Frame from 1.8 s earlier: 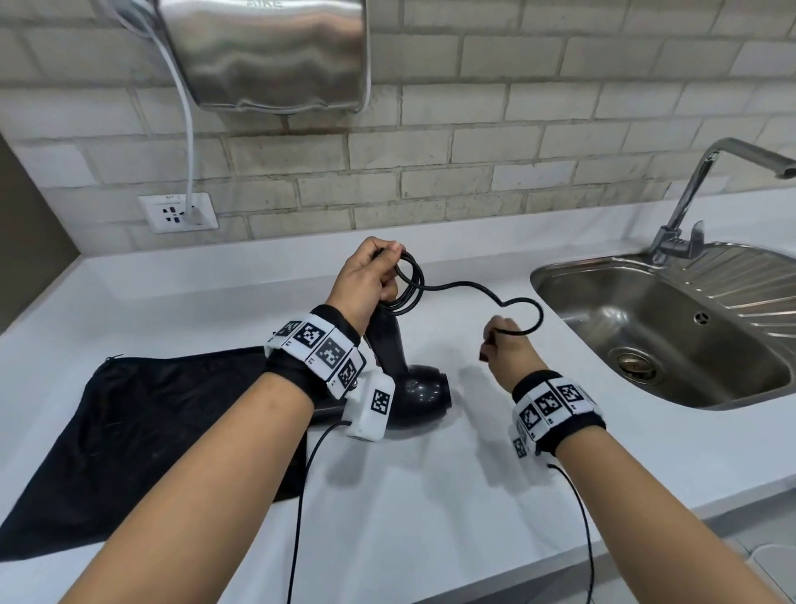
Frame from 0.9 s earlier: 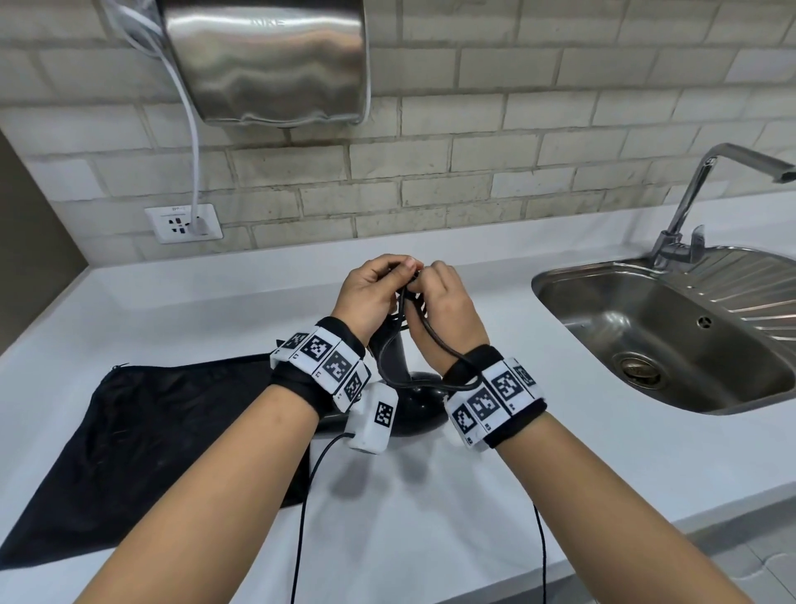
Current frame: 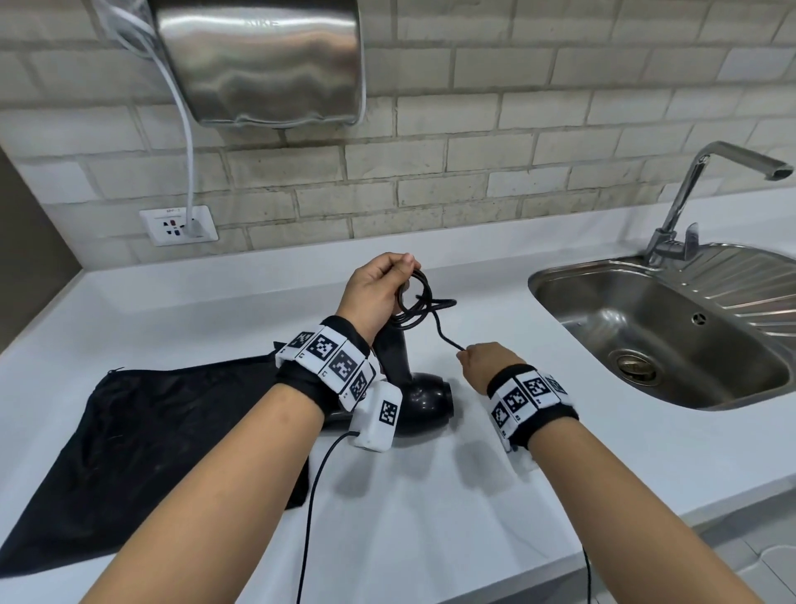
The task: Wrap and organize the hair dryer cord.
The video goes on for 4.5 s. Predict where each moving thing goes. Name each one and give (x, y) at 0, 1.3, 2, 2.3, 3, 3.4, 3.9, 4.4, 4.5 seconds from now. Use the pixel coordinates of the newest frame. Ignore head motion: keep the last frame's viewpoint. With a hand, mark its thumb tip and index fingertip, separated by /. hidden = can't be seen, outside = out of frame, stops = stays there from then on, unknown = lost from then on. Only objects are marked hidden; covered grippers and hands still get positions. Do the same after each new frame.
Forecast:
left hand: (409, 257)/(419, 269) (398, 269)/(409, 276) (411, 264)/(426, 268) (404, 265)/(413, 277) (407, 271)/(410, 277) (406, 271)/(410, 277) (400, 266)/(410, 270) stops
right hand: (462, 353)/(468, 362) (415, 308)/(415, 327) (431, 249)/(430, 270) (412, 283)/(414, 299) (480, 397)/(456, 369) (458, 395)/(460, 390) (461, 302)/(454, 298) (414, 300)/(412, 293) (408, 301)/(407, 299)

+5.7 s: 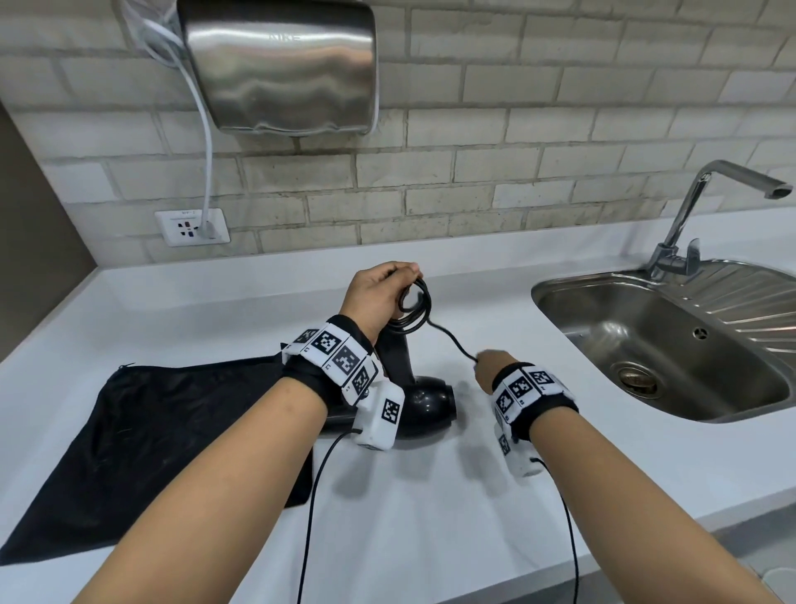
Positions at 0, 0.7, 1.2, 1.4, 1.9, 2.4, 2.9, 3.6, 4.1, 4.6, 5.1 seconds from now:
left hand: (416, 270)/(426, 275) (422, 281)/(423, 281) (423, 271)/(423, 279) (426, 274)/(433, 271) (411, 264)/(419, 270) (408, 266)/(418, 267) (405, 259)/(416, 273) (413, 259)/(424, 271) (413, 258)/(425, 272) (384, 243)/(407, 258) (408, 251)/(418, 263)
right hand: (478, 368)/(480, 370) (443, 324)/(437, 338) (435, 289)/(433, 310) (440, 248)/(437, 268) (447, 311)/(452, 323) (489, 383)/(481, 388) (425, 295)/(431, 288) (408, 290)/(421, 277) (405, 290)/(398, 290) (478, 349)/(481, 356) (439, 294)/(419, 297)

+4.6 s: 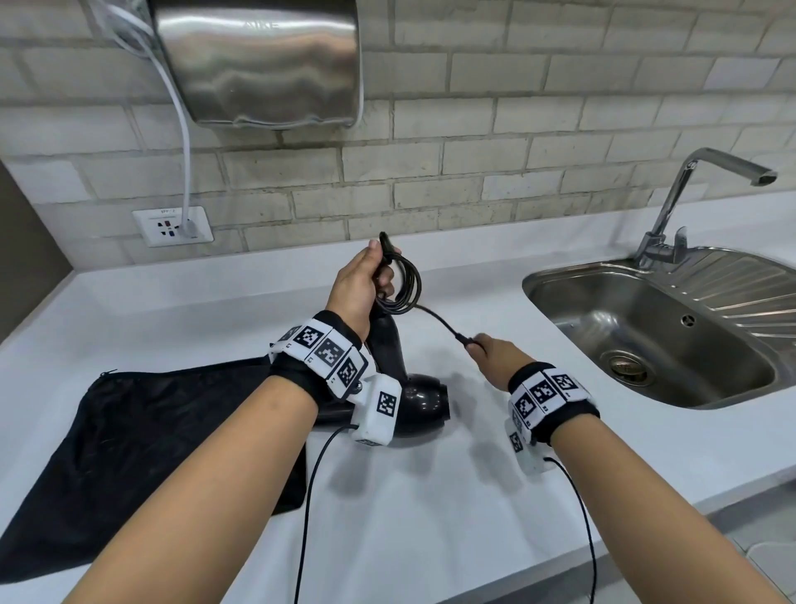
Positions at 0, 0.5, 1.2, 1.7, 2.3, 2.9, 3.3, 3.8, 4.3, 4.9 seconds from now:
left hand: (373, 240)/(397, 255) (398, 248)/(409, 260) (415, 263)/(417, 267) (416, 261)/(422, 266) (415, 260)/(415, 257) (405, 254)/(414, 258) (410, 250)/(421, 258) (407, 251)/(418, 259) (412, 246)/(424, 258) (412, 251)/(428, 260)
right hand: (471, 344)/(474, 352) (431, 291)/(411, 295) (444, 267)/(434, 280) (440, 249)/(428, 260) (470, 352)/(464, 357) (412, 302)/(408, 297) (402, 292)/(400, 295) (412, 301)/(413, 303) (409, 298)/(413, 307) (412, 279)/(409, 264)

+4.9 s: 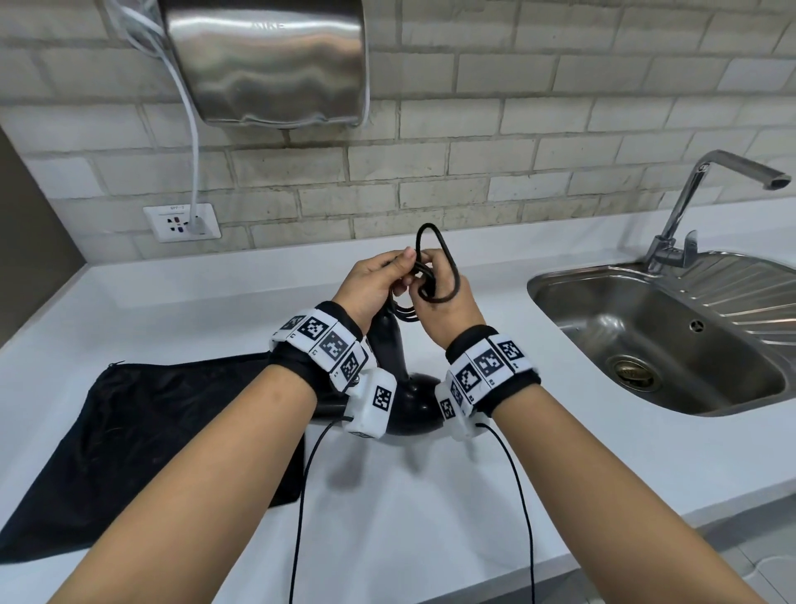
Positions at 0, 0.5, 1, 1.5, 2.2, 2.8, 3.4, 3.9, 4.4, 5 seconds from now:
left hand: (411, 249)/(427, 258) (392, 235)/(415, 250) (412, 252)/(417, 260) (420, 266)/(424, 266) (421, 262)/(426, 269) (401, 250)/(411, 259) (402, 249)/(410, 255) (411, 256)/(420, 250) (409, 255)/(423, 241) (411, 259)/(427, 255)
right hand: (411, 277)/(409, 263) (464, 322)/(465, 341) (419, 332)/(412, 335) (441, 260)/(433, 278) (444, 235)/(438, 254) (463, 328)/(461, 338) (421, 289)/(424, 289) (411, 291)/(421, 292) (402, 281)/(395, 273) (443, 309)/(446, 336)

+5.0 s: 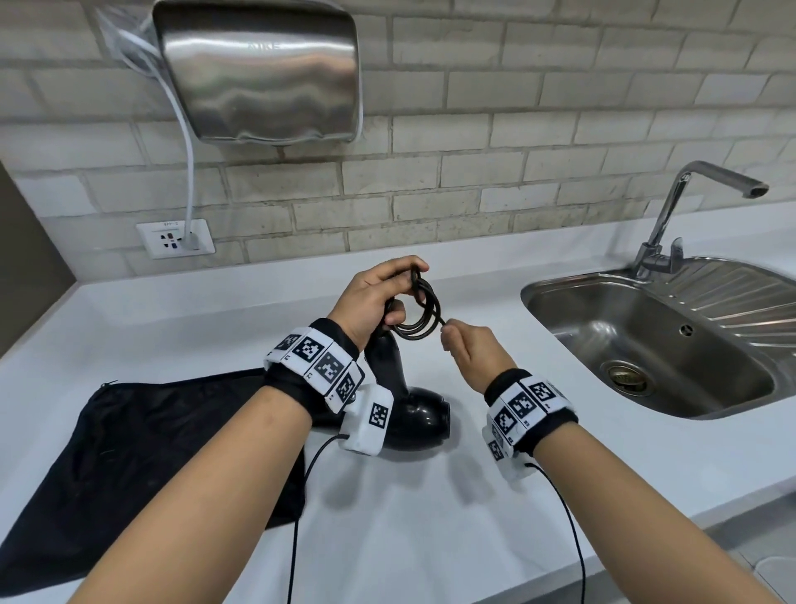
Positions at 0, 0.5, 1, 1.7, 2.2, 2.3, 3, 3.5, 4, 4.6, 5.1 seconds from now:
left hand: (410, 272)/(426, 268) (419, 285)/(418, 272) (432, 284)/(438, 280) (415, 266)/(425, 268) (413, 262)/(421, 261) (414, 261)/(423, 261) (415, 266)/(428, 265) (410, 266)/(426, 261) (426, 293)/(426, 277) (431, 286)/(430, 271) (429, 278)/(428, 285)
right hand: (441, 321)/(445, 347) (454, 306)/(445, 313) (471, 243)/(461, 263) (443, 289)/(424, 295) (462, 296)/(447, 298) (456, 283)/(443, 279) (419, 299)/(423, 302) (413, 295)/(414, 272) (445, 341)/(436, 329) (459, 260)/(466, 266) (462, 258)/(445, 260)

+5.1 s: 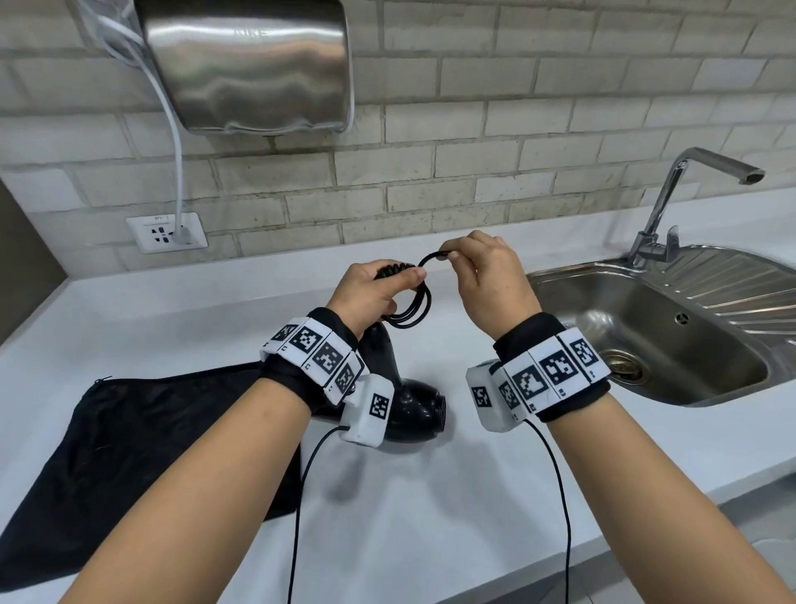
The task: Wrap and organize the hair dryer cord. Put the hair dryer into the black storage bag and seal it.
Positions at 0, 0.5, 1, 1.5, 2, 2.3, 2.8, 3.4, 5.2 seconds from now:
black hair dryer with power cord: (391, 389) (390, 387) (389, 386) (390, 387) (388, 388) (389, 389) (389, 390) (389, 389) (452, 380)
left hand: (421, 268)/(420, 275) (413, 256)/(412, 253) (411, 254)/(413, 253) (423, 260)/(424, 270) (418, 282)/(420, 277) (422, 287)/(421, 273) (425, 278)/(420, 273) (421, 271)/(415, 276) (351, 399)/(354, 395)
right hand: (454, 248)/(437, 251) (433, 301)/(424, 290) (415, 284)/(417, 274) (409, 286)/(416, 287) (411, 328)/(389, 301) (421, 298)/(411, 294) (427, 294)/(425, 277) (391, 423)/(400, 380) (484, 403)/(464, 372)

